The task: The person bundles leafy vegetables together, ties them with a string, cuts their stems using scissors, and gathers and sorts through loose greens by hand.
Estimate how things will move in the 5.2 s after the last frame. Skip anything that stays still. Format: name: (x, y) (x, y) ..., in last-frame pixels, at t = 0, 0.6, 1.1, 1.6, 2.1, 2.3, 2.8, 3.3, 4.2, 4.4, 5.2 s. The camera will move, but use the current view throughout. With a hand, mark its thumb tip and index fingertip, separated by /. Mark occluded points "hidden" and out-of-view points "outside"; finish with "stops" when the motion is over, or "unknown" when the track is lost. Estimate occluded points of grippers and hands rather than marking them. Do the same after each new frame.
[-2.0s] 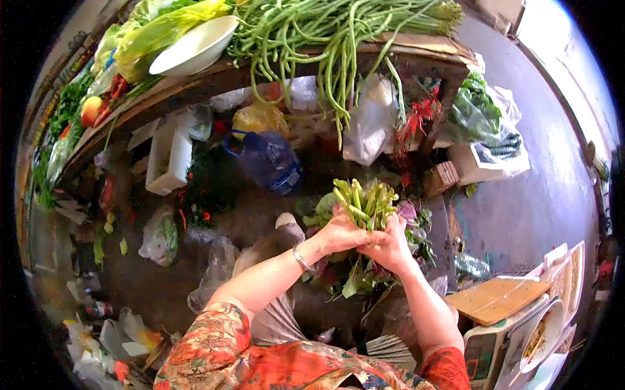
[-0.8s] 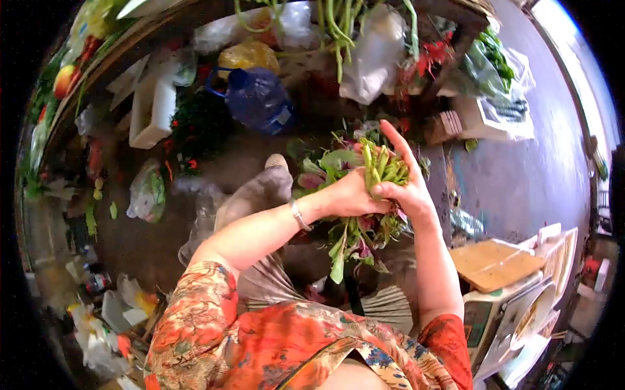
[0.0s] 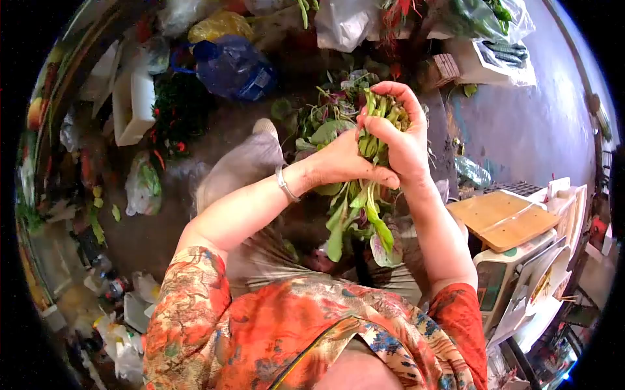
large bunch of green and purple amaranth: (369, 161) (364, 156) (337, 124) (332, 126) (303, 103) (309, 107) (300, 107) (295, 115) (275, 119) (277, 120) (292, 117)
loose pile of amaranth greens: (342, 102) (342, 102) (342, 102) (342, 102) (342, 102) (342, 102) (342, 102) (390, 106) (389, 94) (380, 116) (378, 115)
left hand: (393, 186)/(394, 131) (384, 170)/(395, 133) (366, 111)/(365, 93) (358, 117)/(364, 102) (317, 67)/(312, 53) (309, 64)/(308, 54) (288, 72)/(289, 62) (276, 86)/(275, 76) (263, 91)/(264, 78) (265, 94)/(266, 81) (284, 101)/(281, 89)
right hand: (367, 120)/(374, 88) (371, 121)/(383, 65) (336, 162)/(368, 82) (344, 159)/(348, 94) (411, 96)/(414, 86) (410, 103)/(410, 91) (399, 142)/(397, 138) (371, 160)/(390, 145) (413, 148)/(408, 134) (405, 168)/(397, 155) (376, 148)/(383, 128)

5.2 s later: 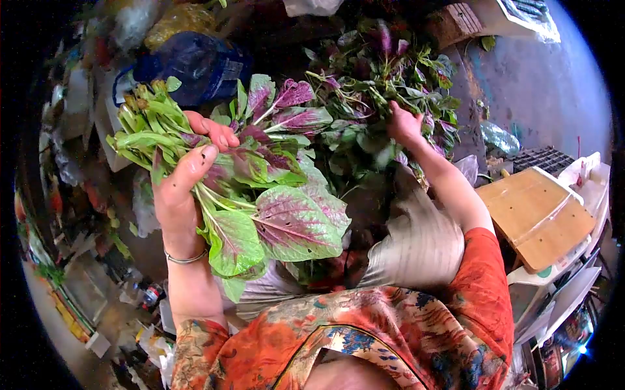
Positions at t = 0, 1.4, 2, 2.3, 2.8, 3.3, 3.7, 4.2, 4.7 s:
large bunch of green and purple amaranth: (232, 168) (241, 212) (283, 211) (287, 210) (285, 220) (288, 202) (295, 201) (291, 201) (301, 192)
small handful of amaranth stalks: (393, 102) (365, 172) (422, 193) (454, 192) (439, 169) (462, 197) (451, 193) (460, 177) (417, 191)
loose pile of amaranth greens: (383, 93) (407, 121) stops
left hand: (209, 150)/(207, 124) (239, 176)/(228, 119) (312, 185)/(309, 127) (321, 175)/(319, 79) (324, 211)/(342, 84) (303, 167)/(305, 100) (324, 173)/(323, 96) (323, 170)/(310, 92) (328, 153)/(313, 82)
right hand: (387, 127)/(393, 101) (339, 196)/(349, 149) (403, 177)/(395, 126) (464, 170)/(456, 130) (420, 134)/(423, 89) (445, 138)/(446, 94) (405, 158)/(408, 121) (448, 117)/(444, 95) (364, 162)/(362, 129)

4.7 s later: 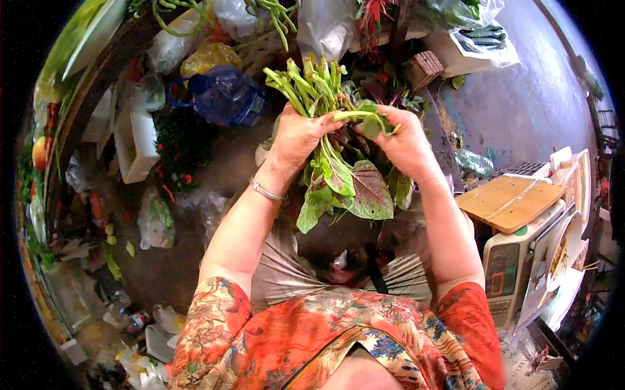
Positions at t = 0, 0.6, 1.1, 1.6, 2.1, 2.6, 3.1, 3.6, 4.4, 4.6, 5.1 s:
large bunch of green and purple amaranth: (329, 141) (327, 139) (331, 136) (337, 134) (343, 142) (341, 138) (298, 118) (352, 145) (348, 139) stops
small handful of amaranth stalks: (389, 144) (419, 128) (399, 123) (391, 126) (397, 141) (407, 143) (421, 125) (398, 129) (408, 121) (400, 117) hidden
left hand: (344, 115)/(337, 91) (339, 118)/(339, 91) (347, 112)/(347, 85) (353, 111)/(347, 85) (353, 117)/(349, 89) (364, 126)/(371, 92) (323, 104)/(321, 85) (373, 137)/(372, 99) (362, 114)/(364, 89) (356, 113)/(356, 91) (356, 103)/(357, 88)
right hand: (359, 129)/(358, 115) (431, 82)/(421, 80) (391, 102)/(390, 96) (370, 118)/(369, 103) (369, 125)/(364, 112) (383, 131)/(376, 120) (407, 105)/(408, 96) (382, 110)/(379, 93) (396, 102)/(393, 90) (396, 100)/(385, 91) (374, 111)/(374, 94)

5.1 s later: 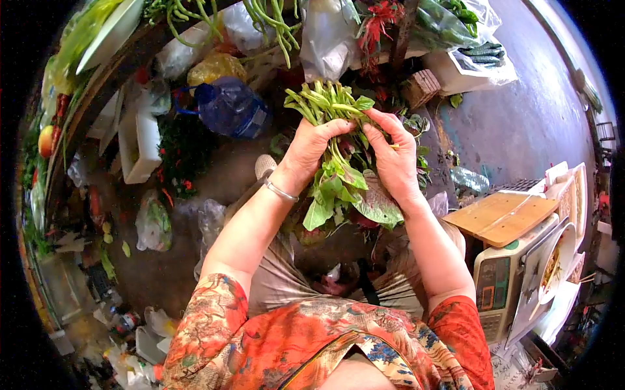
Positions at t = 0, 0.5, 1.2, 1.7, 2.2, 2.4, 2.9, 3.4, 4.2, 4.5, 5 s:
large bunch of green and purple amaranth: (342, 151) (344, 162) (353, 153) (351, 159) (340, 157) (341, 161) (343, 172) (304, 142) (282, 139) (284, 156) (284, 162)
left hand: (350, 120)/(352, 106) (363, 121)/(362, 111) (369, 134)/(366, 114) (369, 141)/(368, 112) (355, 138)/(353, 116) (363, 148)/(359, 122) (369, 170)/(364, 129) (316, 140)/(318, 125) (294, 164)/(287, 132) (294, 176)/(291, 138) (298, 164)/(293, 131)
right hand: (367, 127)/(367, 112) (364, 136)/(363, 120) (379, 128)/(377, 117) (382, 121)/(382, 114) (325, 175)/(362, 107) (331, 175)/(337, 140) (335, 191)/(347, 150) (377, 95)/(368, 89) (356, 82)/(356, 79) (362, 94)/(359, 96) (372, 111)/(368, 111)

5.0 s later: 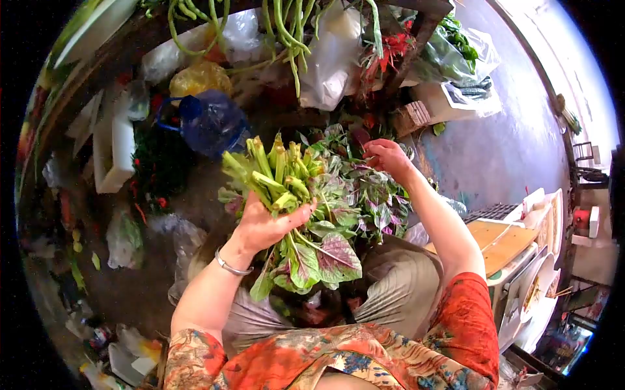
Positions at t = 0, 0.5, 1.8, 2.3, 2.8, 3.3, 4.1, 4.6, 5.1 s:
large bunch of green and purple amaranth: (293, 210) (273, 196) (380, 284) (368, 283) (382, 314) (368, 339) (407, 301) (403, 286) (405, 300)
red plastic string: (363, 107) (366, 103) hidden (434, 333) (449, 342) (392, 325) (454, 301) (448, 289) (439, 311)
left hand: (308, 213)/(303, 175) (278, 200)/(278, 190) (392, 304)/(413, 272) (393, 283)/(406, 250) (395, 335)/(397, 335) (394, 344)/(401, 327) (430, 295)/(437, 287) (421, 289)/(427, 281) (435, 311)/(440, 297)
right hand: (370, 146)/(364, 145) (356, 110)/(357, 105) (414, 288)/(409, 278) (449, 373)/(447, 369) (493, 362)/(496, 346) (402, 338)/(401, 331) (435, 354)/(437, 351) (443, 338)/(444, 334) (446, 324)/(448, 320)

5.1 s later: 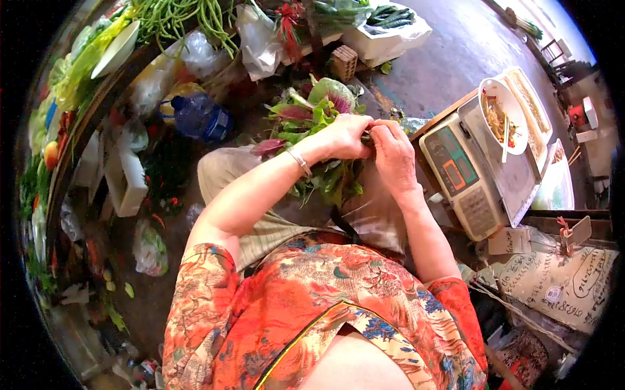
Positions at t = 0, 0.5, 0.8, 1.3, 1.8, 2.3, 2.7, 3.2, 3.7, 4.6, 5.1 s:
large bunch of green and purple amaranth: (324, 127) (317, 128) (314, 128) (321, 131) (322, 130) (324, 129) (331, 121) (339, 115) (327, 123) stops
red plastic string: (369, 135) (370, 134) (367, 135) (367, 139) (372, 136) (370, 138) (370, 143) (375, 138) (371, 149) (374, 145) (372, 152)
left hand: (372, 142)/(373, 131) (358, 130)/(362, 129) (360, 131)/(361, 131) (370, 142)/(371, 142) (365, 152)/(368, 146) (374, 136)/(375, 141) (371, 136)/(371, 142) (367, 149)/(374, 145) (365, 155)/(368, 155) (373, 144)/(375, 138) (372, 144)/(374, 143)
right hand: (377, 137)/(375, 131) (378, 135)/(374, 127) (375, 133)/(372, 128) (373, 131)/(369, 129) (371, 130)/(371, 127) (382, 135)/(378, 125) (378, 141)/(381, 137) stops

